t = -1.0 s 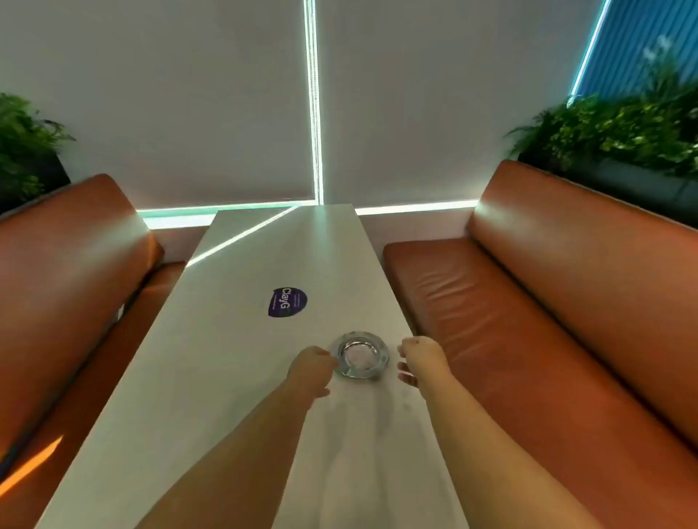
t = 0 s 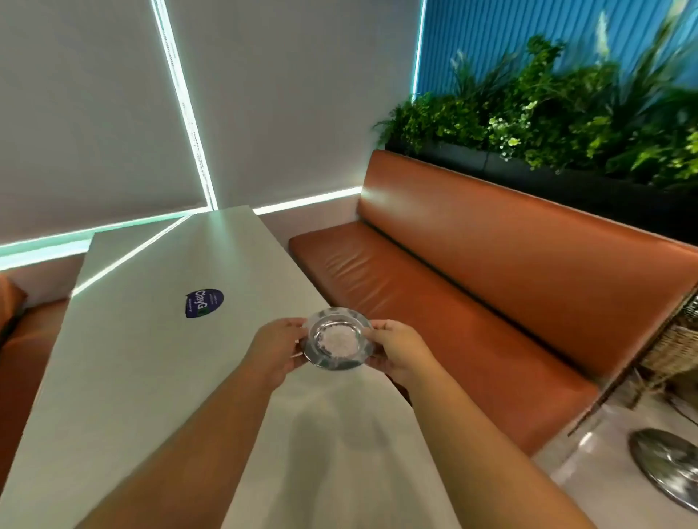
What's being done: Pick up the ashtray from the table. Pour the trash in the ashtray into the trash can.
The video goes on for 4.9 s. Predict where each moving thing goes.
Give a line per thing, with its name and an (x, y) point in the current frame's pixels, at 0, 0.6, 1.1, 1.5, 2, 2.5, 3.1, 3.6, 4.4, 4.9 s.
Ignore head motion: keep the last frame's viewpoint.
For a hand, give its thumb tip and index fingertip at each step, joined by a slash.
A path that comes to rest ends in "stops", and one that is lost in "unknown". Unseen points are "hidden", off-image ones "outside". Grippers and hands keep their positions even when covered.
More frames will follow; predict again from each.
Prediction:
round metal ashtray: (338, 338) (563, 462) outside outside outside outside (470, 526) outside (473, 524) (482, 521)
white trash can swing lid: hidden (450, 522) (450, 522) (443, 504) (439, 492) stops
white paper scraps: (339, 341) (564, 467) outside outside outside hidden hidden hidden hidden hidden
left hand: (305, 337)/(313, 326) (518, 438)/(521, 427) (523, 519)/(533, 510) (447, 528)/(417, 474) (434, 516)/(422, 476) stops
right hand: (361, 332)/(358, 329) (593, 460)/(594, 461) (569, 520)/(576, 527) outside outside outside outside outside outside outside

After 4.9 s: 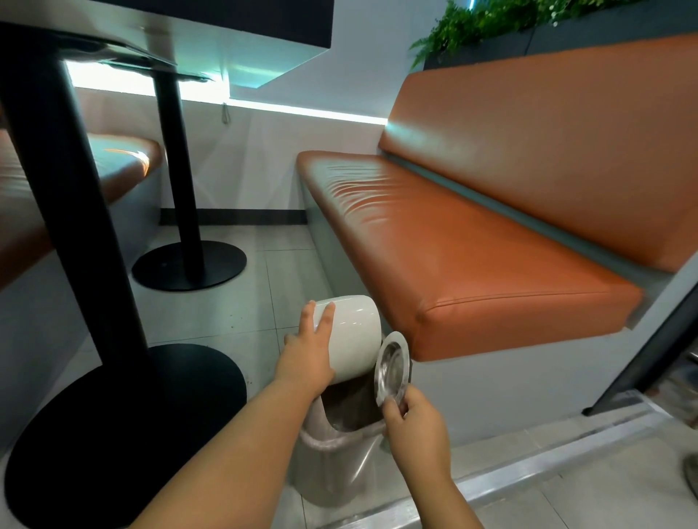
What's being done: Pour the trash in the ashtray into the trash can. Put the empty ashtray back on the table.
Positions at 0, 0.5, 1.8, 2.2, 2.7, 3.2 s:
round metal ashtray: (393, 370) (410, 357) outside outside outside (124, 31)
white trash can swing lid: (348, 338) (349, 360) hidden hidden hidden hidden
left hand: (329, 369)/(327, 302) (340, 381)/(329, 307) outside outside outside (98, 28)/(103, 42)
right hand: (387, 396)/(386, 409) (407, 384)/(409, 395) outside outside outside (153, 35)/(145, 30)

